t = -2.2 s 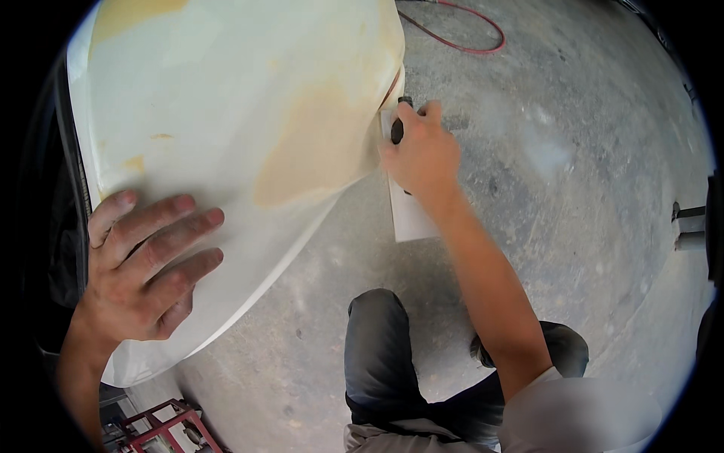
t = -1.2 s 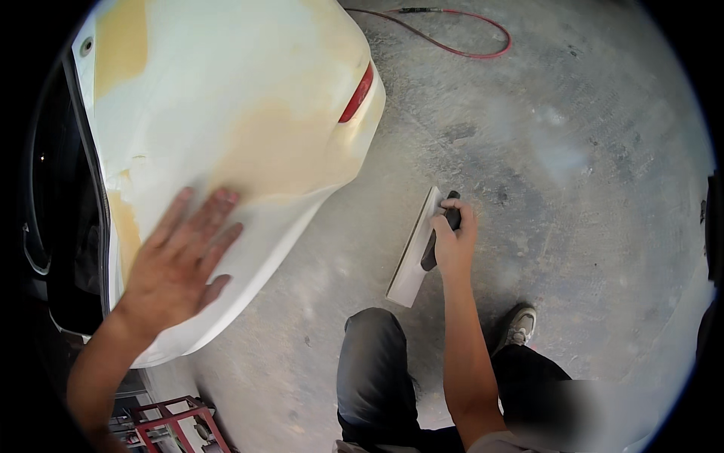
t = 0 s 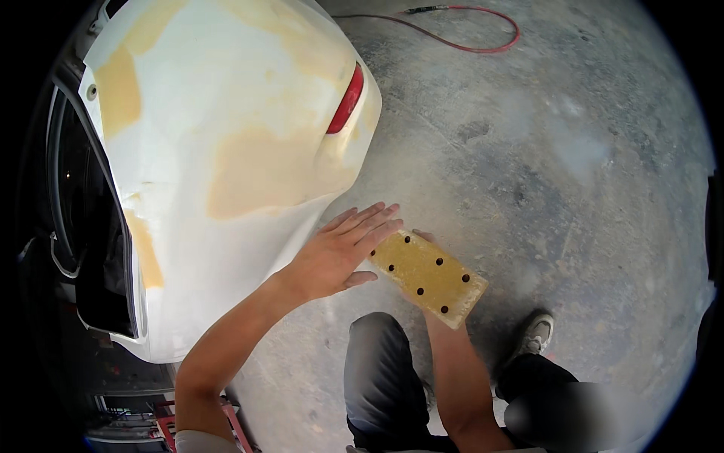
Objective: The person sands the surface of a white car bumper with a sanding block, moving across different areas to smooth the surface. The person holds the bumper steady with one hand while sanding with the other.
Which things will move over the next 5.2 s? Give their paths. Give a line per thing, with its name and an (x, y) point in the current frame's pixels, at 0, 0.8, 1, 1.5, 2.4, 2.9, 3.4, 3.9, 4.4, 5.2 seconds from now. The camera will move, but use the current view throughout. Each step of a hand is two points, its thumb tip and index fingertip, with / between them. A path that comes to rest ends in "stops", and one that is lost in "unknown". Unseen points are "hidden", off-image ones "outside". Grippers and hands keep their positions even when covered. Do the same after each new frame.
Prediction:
white sanding block with black handle: (427, 275) (387, 260) (412, 251) (406, 189) (395, 178) (393, 176) (393, 174) (387, 176) (401, 215) (358, 195)
left hand: (368, 274)/(390, 229) (363, 313)/(349, 265) (228, 290)/(218, 256) (194, 288)/(190, 265) (194, 299)/(187, 270) (195, 295)/(187, 268) (196, 296)/(189, 266) (189, 293)/(184, 262) (174, 290)/(172, 262) (161, 293)/(156, 273)
right hand: (410, 256)/(401, 237) (411, 238)/(393, 228) (428, 233)/(406, 229) (398, 183)/(390, 161) (380, 178)/(375, 151) (380, 176)/(380, 161) (379, 175)/(379, 159) (375, 179)/(374, 164) (396, 206)/(389, 184) (349, 200)/(350, 170)

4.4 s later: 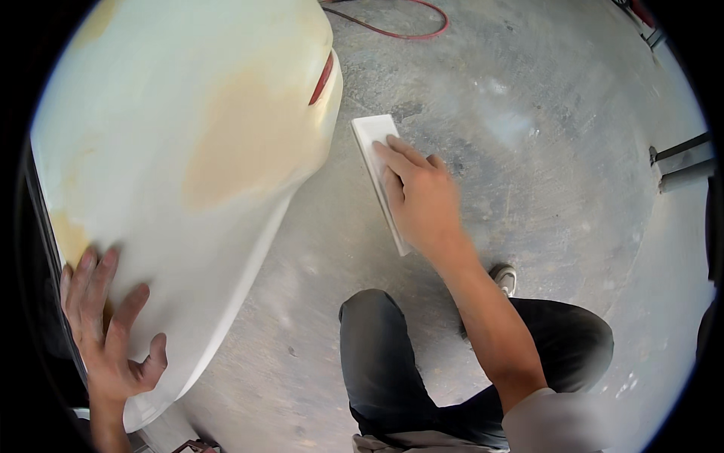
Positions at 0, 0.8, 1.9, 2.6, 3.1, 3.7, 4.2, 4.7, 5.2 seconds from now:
white sanding block with black handle: (394, 185) (342, 170) (337, 175) (336, 171) (330, 207) (317, 209) (318, 208) (312, 181) (314, 172)
left hand: (134, 333)/(124, 291) (119, 342)/(107, 314) (119, 341)/(110, 314) (119, 338)/(109, 312) stops
right hand: (389, 176)/(378, 155) (332, 175)/(332, 142) (327, 173)/(327, 151) (320, 192)/(318, 156) (316, 215)/(312, 176) (304, 215)/(301, 179) (308, 212)/(304, 180) (318, 166)/(312, 143) (316, 157)/(312, 131)

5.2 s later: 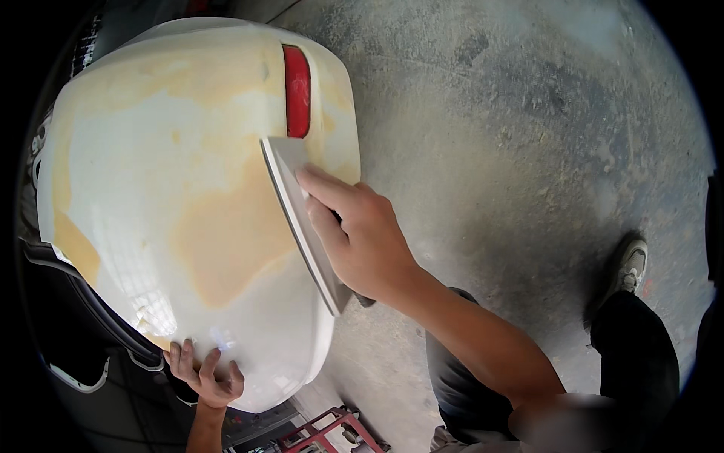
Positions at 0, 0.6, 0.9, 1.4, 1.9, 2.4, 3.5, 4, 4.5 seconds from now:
white sanding block with black handle: (317, 224) (342, 223) (332, 223) (350, 251) (365, 242) (314, 239) (334, 268) (336, 245) (341, 249)
right hand: (312, 209)/(300, 181) (341, 244)/(323, 212) (323, 235)/(309, 202) (342, 251)/(324, 222) (360, 253)/(350, 212) (312, 230)/(329, 181) (320, 248)/(331, 191) (335, 248)/(330, 192) (330, 267)/(309, 218)

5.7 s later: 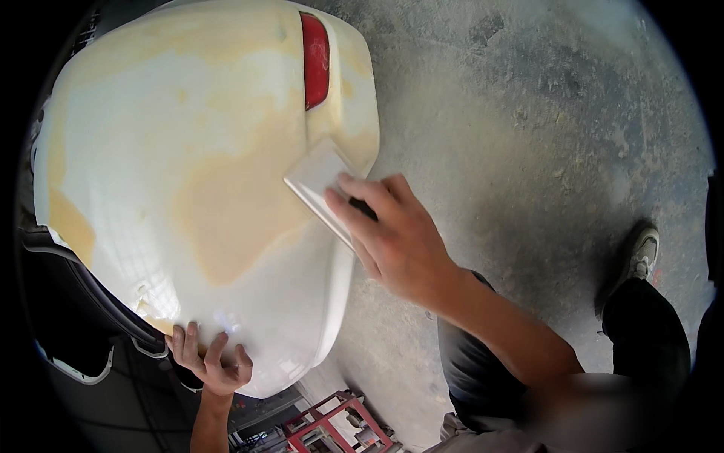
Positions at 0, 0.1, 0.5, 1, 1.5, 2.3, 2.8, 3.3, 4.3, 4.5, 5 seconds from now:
white sanding block with black handle: (359, 212) (354, 200) (471, 201) (469, 200) (454, 189) (383, 161) (373, 199) (440, 190) (382, 121) (419, 206) (374, 158)
left hand: (231, 345)/(217, 332) (232, 341)/(216, 329) (271, 305)/(257, 266) (364, 226)/(351, 171) (367, 230)/(360, 180) (225, 334)/(219, 310) (223, 335)/(213, 311) (224, 338)/(214, 313) (222, 350)/(216, 325) (222, 355)/(215, 330) (226, 367)/(211, 339)
right hand: (355, 228)/(333, 195) (355, 223)/(333, 191) (481, 191)/(474, 176) (484, 191)/(478, 172) (459, 186)/(458, 159) (379, 195)/(366, 154) (368, 226)/(359, 189) (432, 189)/(431, 165) (388, 122)/(383, 99) (417, 192)/(414, 174) (382, 147)/(377, 134)

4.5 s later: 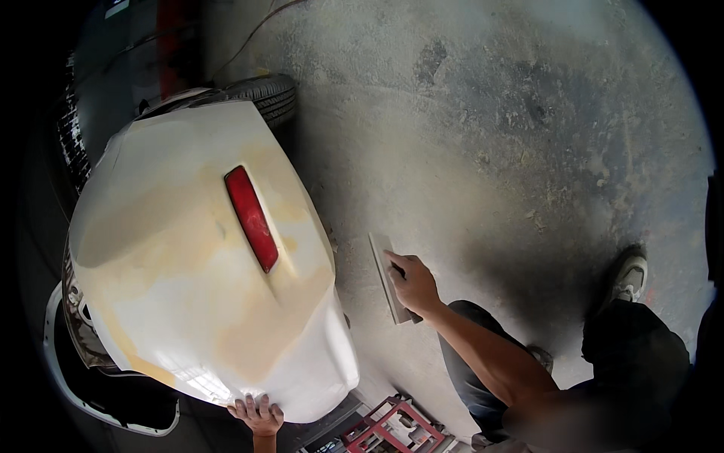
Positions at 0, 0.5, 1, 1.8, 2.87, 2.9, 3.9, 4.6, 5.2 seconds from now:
white sanding block with black handle: (393, 277) (337, 263) (344, 283) (410, 281) (417, 451) outside (196, 396) (194, 384) (178, 373)
left hand: (270, 406)/(261, 393) (275, 412)/(260, 398) (278, 409)/(267, 398) (298, 376)/(264, 382) (227, 397)/(196, 373) (226, 400)/(199, 376) (72, 327)/(68, 312) (76, 329)/(75, 317) (78, 327)/(76, 320)
right hand: (388, 266)/(384, 248) (342, 252)/(338, 234) (347, 290)/(346, 268) (411, 270)/(409, 253) outside/(430, 429) outside/(417, 430) (202, 395)/(184, 383) (204, 390)/(182, 375) (186, 376)/(162, 361)

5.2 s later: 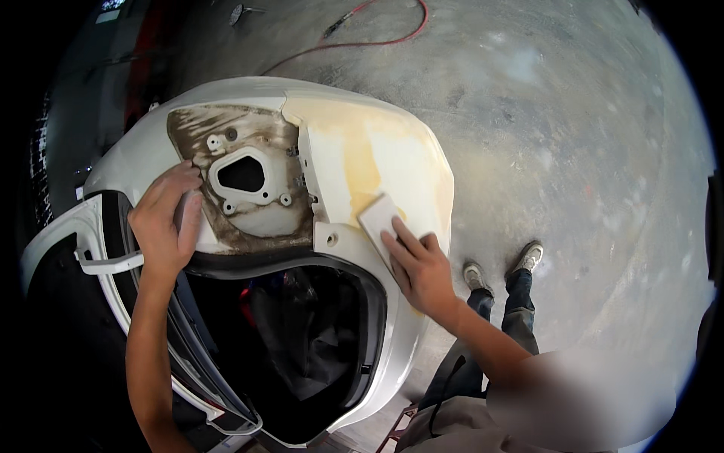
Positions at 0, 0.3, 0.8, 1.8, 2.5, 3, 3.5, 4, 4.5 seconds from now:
white sanding block with black handle: (396, 240) (388, 222) (387, 232) (394, 234) (380, 230) (398, 257) (399, 234) (418, 269) (407, 209)
left hand: (192, 196)/(192, 184) (190, 197)/(193, 187) (184, 197)/(186, 186) (178, 199)/(180, 190) (175, 201)/(178, 190) (172, 197)/(178, 186) (164, 198)/(171, 187) stops
right hand: (395, 251)/(383, 225) (394, 242)/(379, 212) (391, 249)/(377, 224) (400, 258)/(382, 229) (392, 258)/(373, 232) (399, 265)/(383, 238) (401, 260)/(392, 238) (414, 277)/(405, 251) (406, 230)/(396, 202)

